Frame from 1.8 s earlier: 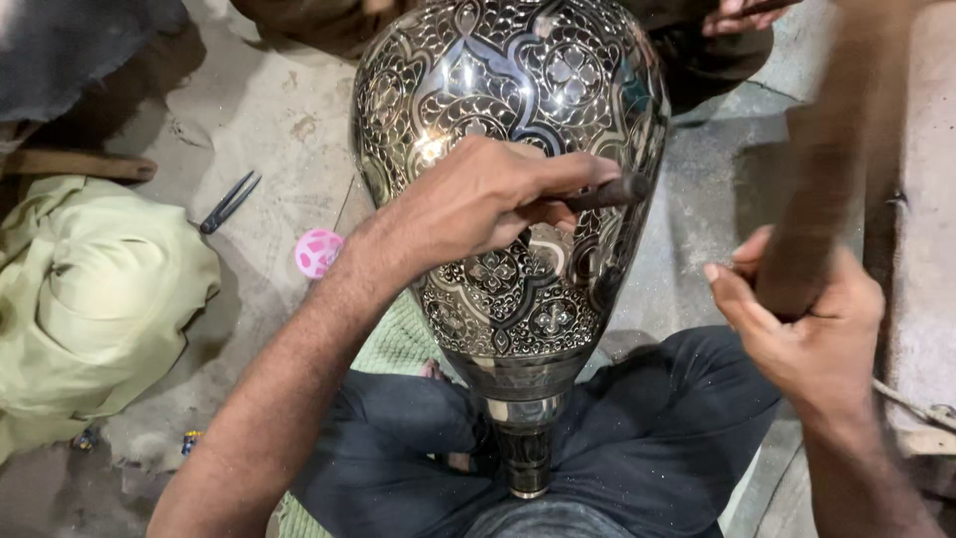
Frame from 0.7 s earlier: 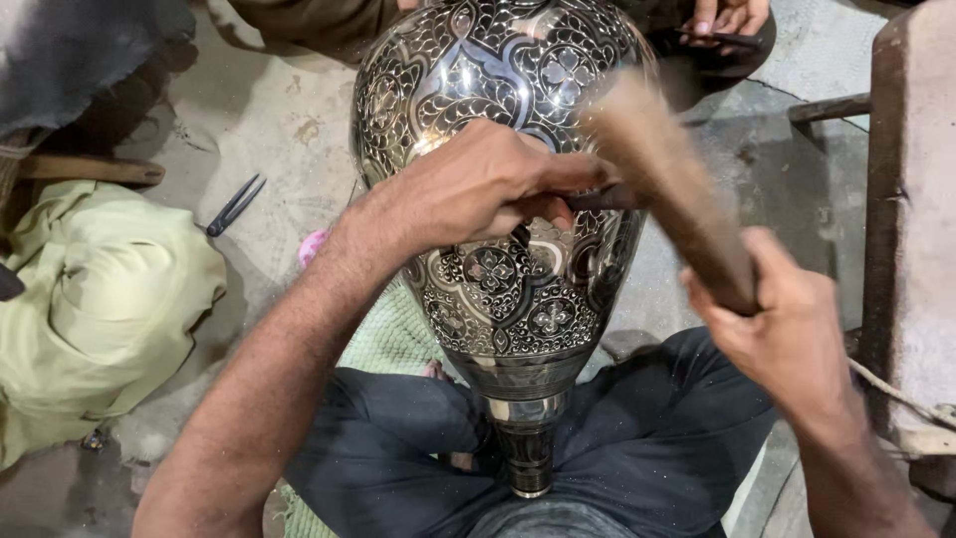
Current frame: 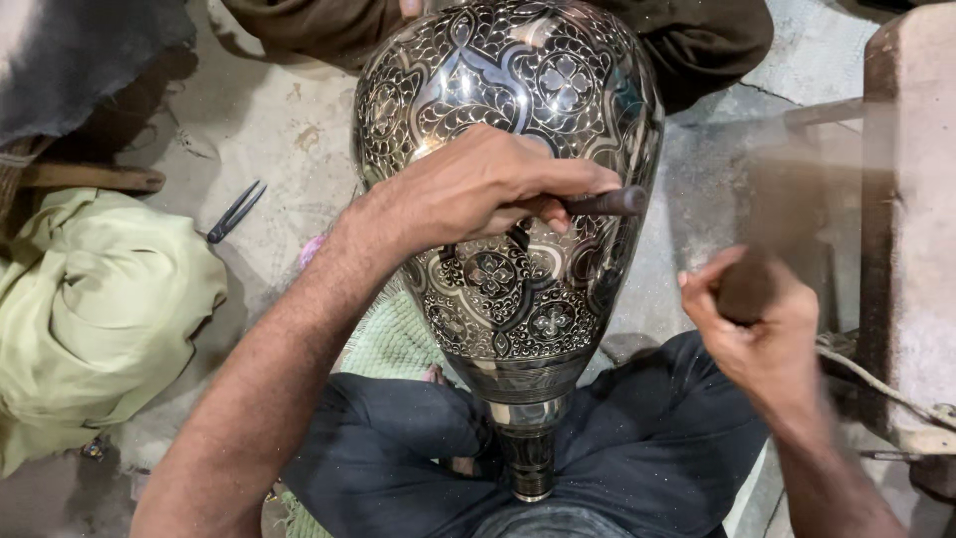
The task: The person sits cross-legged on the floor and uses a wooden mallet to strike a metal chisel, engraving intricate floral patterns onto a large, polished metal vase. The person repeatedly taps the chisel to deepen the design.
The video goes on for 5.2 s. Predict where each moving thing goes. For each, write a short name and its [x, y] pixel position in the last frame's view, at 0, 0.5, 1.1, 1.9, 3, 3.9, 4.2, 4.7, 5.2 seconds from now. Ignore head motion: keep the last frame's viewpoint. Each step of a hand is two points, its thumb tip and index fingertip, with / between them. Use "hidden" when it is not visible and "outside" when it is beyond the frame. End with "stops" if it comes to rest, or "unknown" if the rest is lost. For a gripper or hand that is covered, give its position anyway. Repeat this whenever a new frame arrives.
wooden mallet stick: [784, 209] [754, 170] [771, 211] [746, 177] [706, 157] [732, 120] [708, 114] [695, 119] [648, 134]
metal chisel: [595, 205] [600, 174] [600, 165] [599, 176] [574, 131] [589, 139] [565, 146] [575, 150] [556, 167]
left hand: [540, 197]/[613, 171] [540, 182]/[609, 149] [558, 177]/[613, 138] [542, 185]/[614, 151] [561, 169]/[593, 104] [564, 178]/[585, 115] [562, 179]/[574, 137] [557, 184]/[564, 122] [536, 179]/[559, 126]
right hand: [700, 293]/[711, 270] [710, 265]/[737, 260] [709, 272]/[737, 263] [721, 254]/[742, 244] [753, 255]/[780, 220] [811, 218]/[823, 178] [817, 212]/[825, 182] [789, 198]/[815, 161] [785, 174]/[787, 154]

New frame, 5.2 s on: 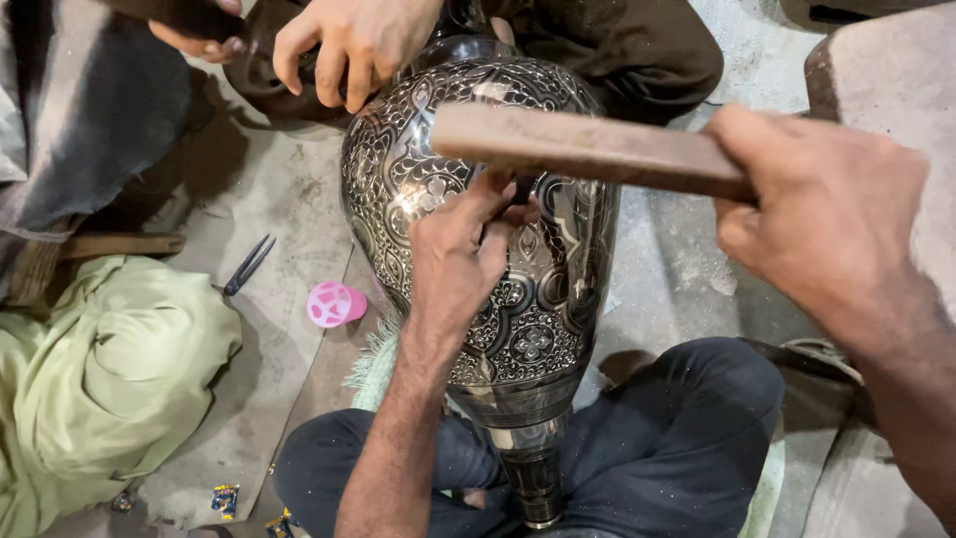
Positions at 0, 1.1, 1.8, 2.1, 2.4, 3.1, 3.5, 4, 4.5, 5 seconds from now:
wooden mallet stick: [597, 149] [651, 137] [636, 138] [591, 130] [574, 155] [565, 131] [602, 139] [594, 148] [535, 174] [514, 185]
metal chisel: [520, 188] [531, 174] [514, 189] [510, 184] [509, 200] [508, 188] [511, 185] [484, 191] [487, 222] [490, 233]
left hand: [505, 201]/[516, 152] [515, 205]/[520, 157] [515, 214]/[504, 166] [496, 213]/[500, 170] [497, 213]/[501, 167] [500, 216]/[503, 169] [503, 212]/[502, 174] [497, 209]/[498, 184] [495, 220]/[492, 200] [506, 226]/[506, 213]
right hand: [723, 168]/[720, 151] [764, 200]/[753, 155] [760, 215]/[747, 166] [728, 171]/[726, 128] [711, 169]/[702, 119] [701, 162]/[687, 130] [738, 186]/[729, 147] [734, 188]/[718, 142] [696, 190]/[684, 140] [674, 168]/[653, 146]

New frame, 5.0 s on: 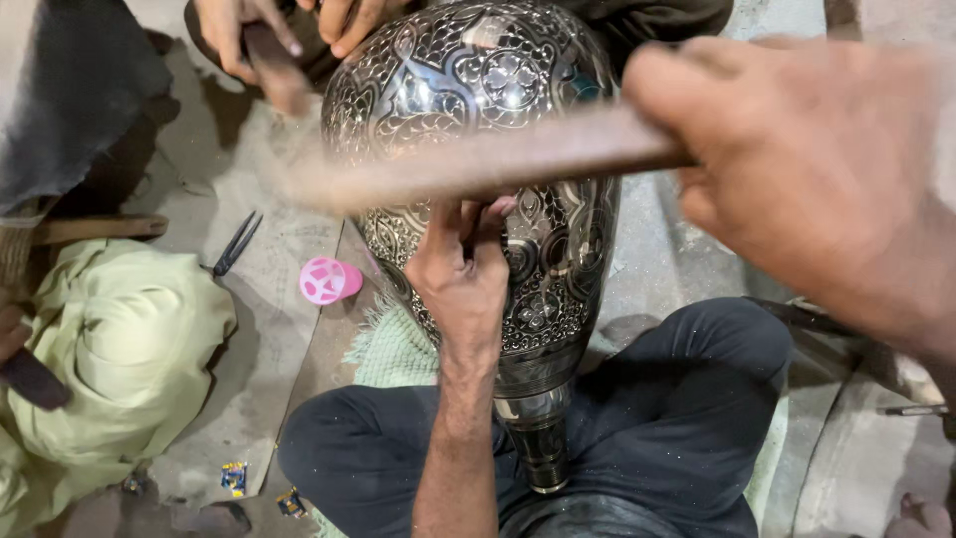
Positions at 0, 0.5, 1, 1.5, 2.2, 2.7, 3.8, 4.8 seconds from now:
wooden mallet stick: [496, 158] [434, 106] [479, 182] [589, 142] [428, 220] [422, 222] [563, 104] [474, 177]
metal chisel: [475, 212] [471, 193] [472, 206] [474, 222] hidden hidden [471, 199] [467, 228]
left hand: [492, 203]/[492, 189] [490, 213]/[486, 200] [497, 208]/[494, 190] [500, 220]/[471, 187] [480, 236]/[483, 239] [492, 231]/[480, 219] [490, 215]/[476, 183] [493, 228]/[472, 209]
right hand: [678, 130]/[655, 104] [694, 142]/[667, 105] [654, 139]/[629, 102] [743, 152]/[731, 115] [650, 132]/[649, 136] [659, 137]/[642, 131] [728, 137]/[716, 89] [666, 144]/[651, 120]

